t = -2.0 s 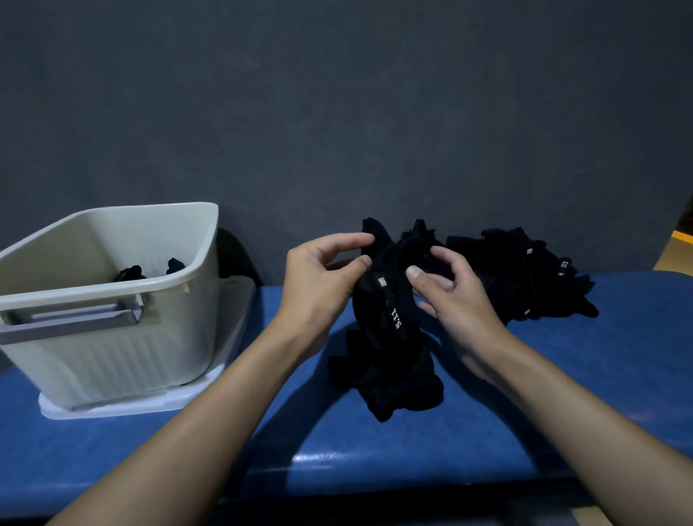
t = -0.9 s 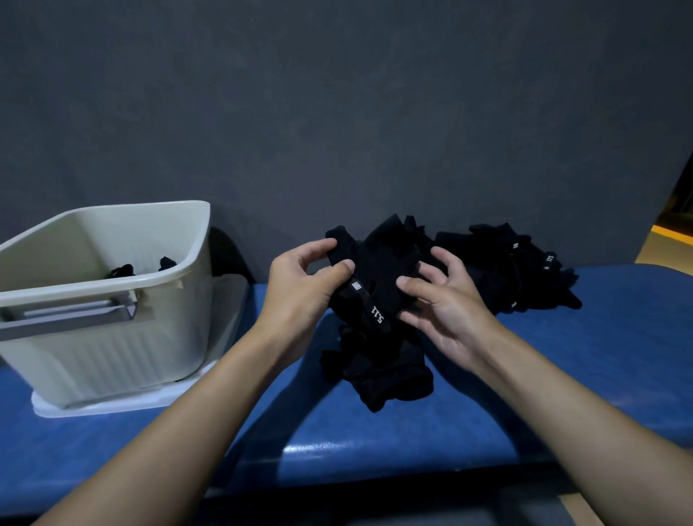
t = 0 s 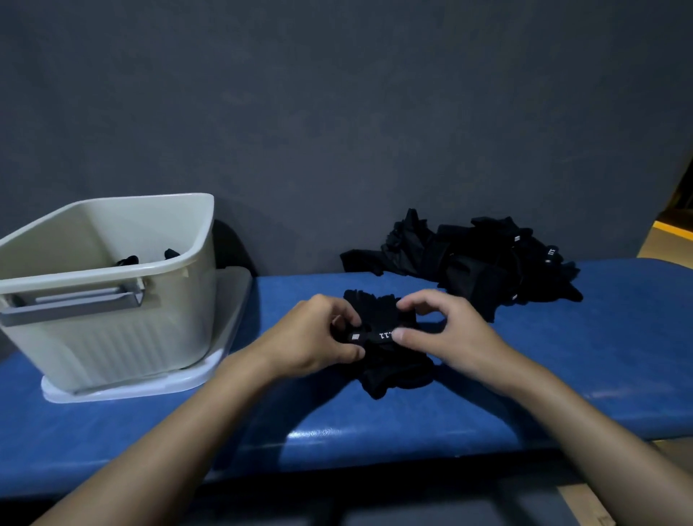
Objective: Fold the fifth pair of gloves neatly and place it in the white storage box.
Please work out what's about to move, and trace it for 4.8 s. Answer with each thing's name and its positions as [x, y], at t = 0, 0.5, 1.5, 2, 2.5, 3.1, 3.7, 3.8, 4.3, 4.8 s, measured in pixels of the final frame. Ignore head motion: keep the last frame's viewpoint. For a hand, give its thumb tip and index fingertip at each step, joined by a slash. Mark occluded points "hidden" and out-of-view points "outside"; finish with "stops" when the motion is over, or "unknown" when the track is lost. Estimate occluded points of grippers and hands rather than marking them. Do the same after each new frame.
black fingerless glove with 5.11 strap: [377, 323] [382, 319] [385, 335] [391, 336] [391, 331] [389, 338] stops
black fingerless glove: [388, 367] [388, 367] [394, 375] [396, 374] [393, 369] [394, 375] [390, 376] [390, 378] [391, 381] [394, 382]
left hand: [364, 351]/[360, 325] [361, 317]/[358, 325] [384, 385]/[368, 343] [381, 380]/[373, 345] [367, 348]/[375, 332] [374, 374]/[379, 355] [366, 365]/[369, 356] [373, 375]/[371, 362] [380, 362]/[372, 327] [380, 376]/[368, 328]
right hand: [392, 334]/[394, 308] [402, 332]/[397, 322] [415, 360]/[407, 344] [410, 372]/[400, 340] [417, 354]/[408, 335] [413, 377]/[405, 352] [414, 369]/[404, 344] [413, 373]/[403, 346] [407, 390]/[397, 353] [417, 379]/[401, 363]

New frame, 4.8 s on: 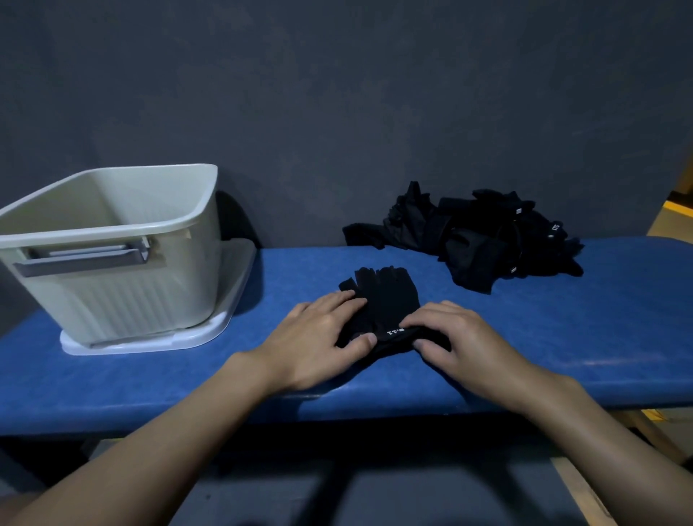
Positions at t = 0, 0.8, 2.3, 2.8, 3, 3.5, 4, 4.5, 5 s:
black fingerless glove with 5.11 strap: [384, 306] [366, 309] [379, 312] [381, 311] [382, 310] [385, 310] stops
black fingerless glove: [388, 345] [376, 345] [383, 351] [385, 351] [386, 351] [387, 350] [389, 344] [393, 327] [391, 322]
left hand: [373, 336]/[366, 295] [373, 340]/[355, 287] [373, 324]/[368, 285] [374, 325]/[373, 289] [377, 324]/[373, 288] [378, 330]/[373, 291] [377, 359]/[385, 315] [376, 324]/[376, 316] [375, 339]/[381, 297]
right hand: [410, 342]/[395, 327] [371, 322]/[370, 291] [386, 324]/[380, 292] [393, 324]/[385, 293] [395, 323]/[387, 293] [403, 333]/[388, 315] [409, 351]/[391, 324] [409, 354]/[395, 303] [409, 320]/[398, 295]

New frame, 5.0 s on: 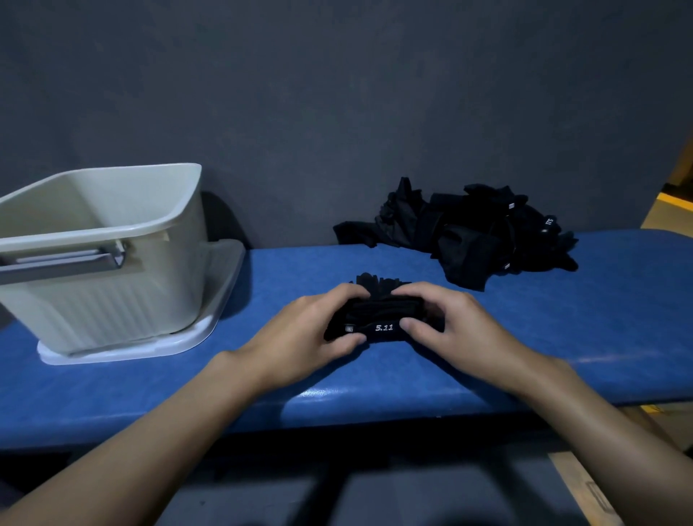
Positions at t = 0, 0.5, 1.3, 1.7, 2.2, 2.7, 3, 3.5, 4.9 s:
black fingerless glove with 5.11 strap: [379, 314] [377, 312] [378, 304] [378, 307] [382, 316] [383, 317] [381, 294] [360, 277] [122, 158]
black fingerless glove: [381, 323] [379, 324] [380, 320] [381, 323] [384, 332] [385, 334] [381, 312] [354, 292] [117, 171]
left hand: [365, 341]/[370, 298] [365, 319]/[371, 293] [360, 295]/[355, 284] [363, 297]/[357, 287] [368, 308]/[368, 289] [366, 307]/[369, 286] [361, 287]/[349, 254] [349, 258]/[314, 218] [60, 133]/[50, 106]
right hand: [400, 321]/[388, 295] [393, 330]/[387, 291] [391, 292]/[395, 281] [388, 300]/[390, 277] [388, 319]/[386, 268] [391, 317]/[385, 270] [394, 294]/[399, 248] [369, 295]/[386, 241] [114, 140]/[108, 97]

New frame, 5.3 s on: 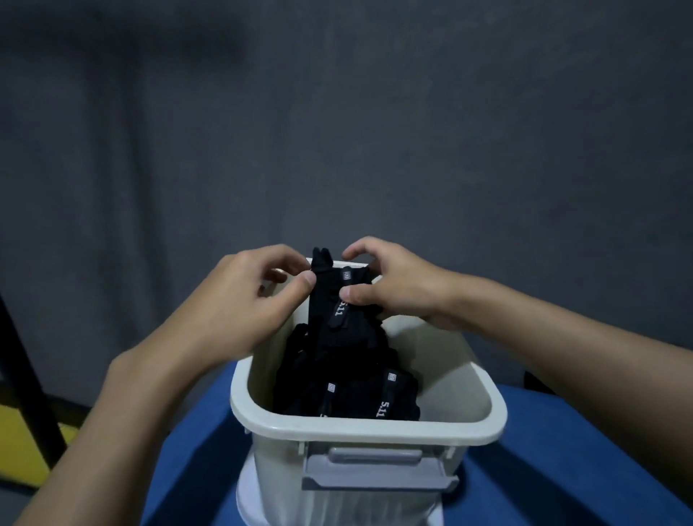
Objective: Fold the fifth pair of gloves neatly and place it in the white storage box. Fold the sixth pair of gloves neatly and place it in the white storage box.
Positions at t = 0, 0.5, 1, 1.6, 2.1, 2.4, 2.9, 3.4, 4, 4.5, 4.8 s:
black fingerless glove with 5.11 strap: [342, 306] [320, 328] [316, 328] [314, 341] [315, 343] [312, 344] [307, 344] [307, 345] [324, 333] stops
black fingerless glove: [337, 319] [316, 338] [312, 341] [306, 352] [308, 354] [303, 355] [298, 355] [297, 356] [319, 357] hidden hidden
left hand: [314, 269]/[315, 272] [290, 293]/[304, 292] [286, 294]/[305, 290] [284, 296]/[304, 295] [288, 296]/[304, 295] [288, 298]/[303, 297] [290, 299]/[305, 297] [290, 301]/[307, 300] [343, 280]/[350, 277] [644, 332]/[647, 335] [647, 437]/[632, 428]
right hand: [339, 294]/[340, 262] [315, 317]/[319, 300] [302, 317]/[303, 279] [303, 356]/[310, 315] [308, 338]/[314, 315] [303, 351]/[311, 316] [296, 355]/[304, 322] [305, 357]/[308, 319] [341, 323]/[342, 277] [646, 366]/[608, 330] outside/[676, 441]

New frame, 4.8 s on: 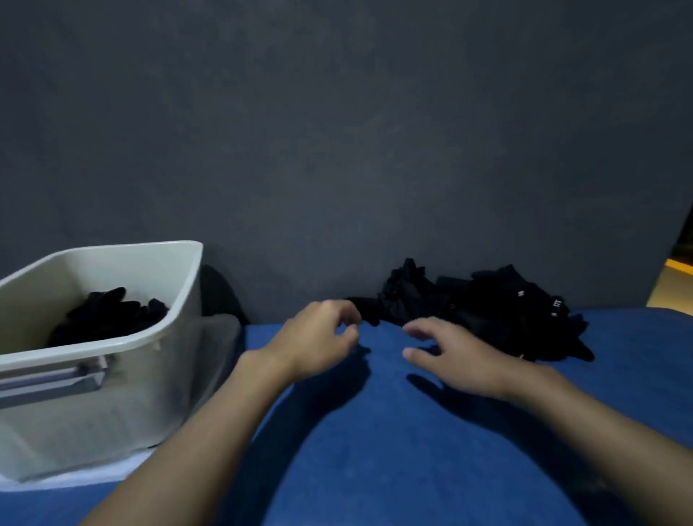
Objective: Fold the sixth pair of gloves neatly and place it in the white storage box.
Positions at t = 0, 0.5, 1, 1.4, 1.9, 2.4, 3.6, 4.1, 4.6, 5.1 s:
black fingerless glove: [392, 297] [392, 297] [391, 300] [369, 311] [335, 367] [313, 373] [340, 428] [330, 417] [338, 412] [348, 411]
left hand: [355, 327]/[360, 325] [358, 323]/[360, 307] [351, 322]/[351, 296] [351, 283]/[358, 272] [312, 326]/[322, 313] [287, 342]/[294, 327] [322, 429]/[334, 408] [300, 397]/[312, 385] [283, 390]/[293, 397] [335, 422]/[340, 395]
right hand: [400, 352]/[399, 327] [397, 366]/[396, 345] [397, 368]/[396, 346] [398, 357]/[404, 323] [369, 348]/[374, 346] [355, 365]/[352, 366] [352, 396]/[349, 382] [336, 471]/[331, 418] [360, 460]/[348, 443] [355, 427]/[352, 389]

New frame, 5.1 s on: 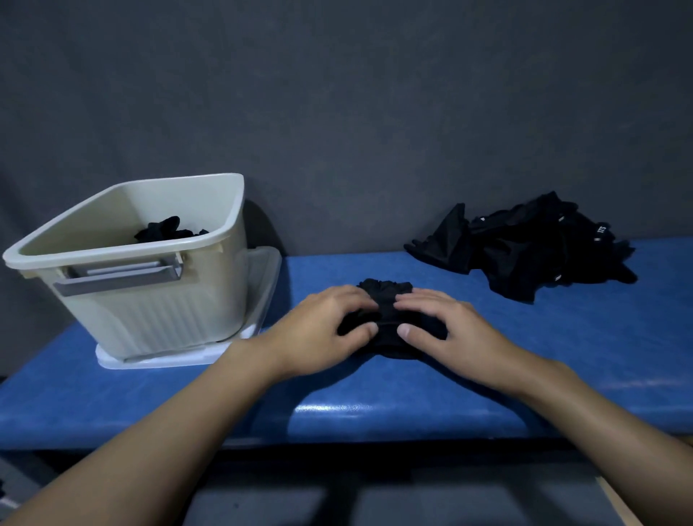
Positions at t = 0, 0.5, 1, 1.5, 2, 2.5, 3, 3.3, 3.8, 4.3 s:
black fingerless glove with 5.11 strap: [445, 242] [445, 242] [445, 242] [447, 237] [422, 233] [400, 248] [401, 252] [395, 253] [385, 264] [380, 282]
left hand: [376, 324]/[379, 305] [386, 318]/[385, 301] [432, 263]/[440, 246] [426, 255]/[433, 232] [419, 213]/[432, 193] [392, 202]/[390, 175] [394, 223]/[384, 183] [366, 256]/[359, 236] [352, 235]/[347, 239] [348, 265]/[336, 252]
right hand: [394, 327]/[390, 300] [398, 326]/[393, 299] [446, 284]/[451, 251] [448, 280]/[450, 246] [433, 249]/[431, 224] [426, 244]/[424, 230] [412, 242]/[412, 208] [414, 244]/[417, 208] [400, 266]/[408, 219] [394, 286]/[402, 247]

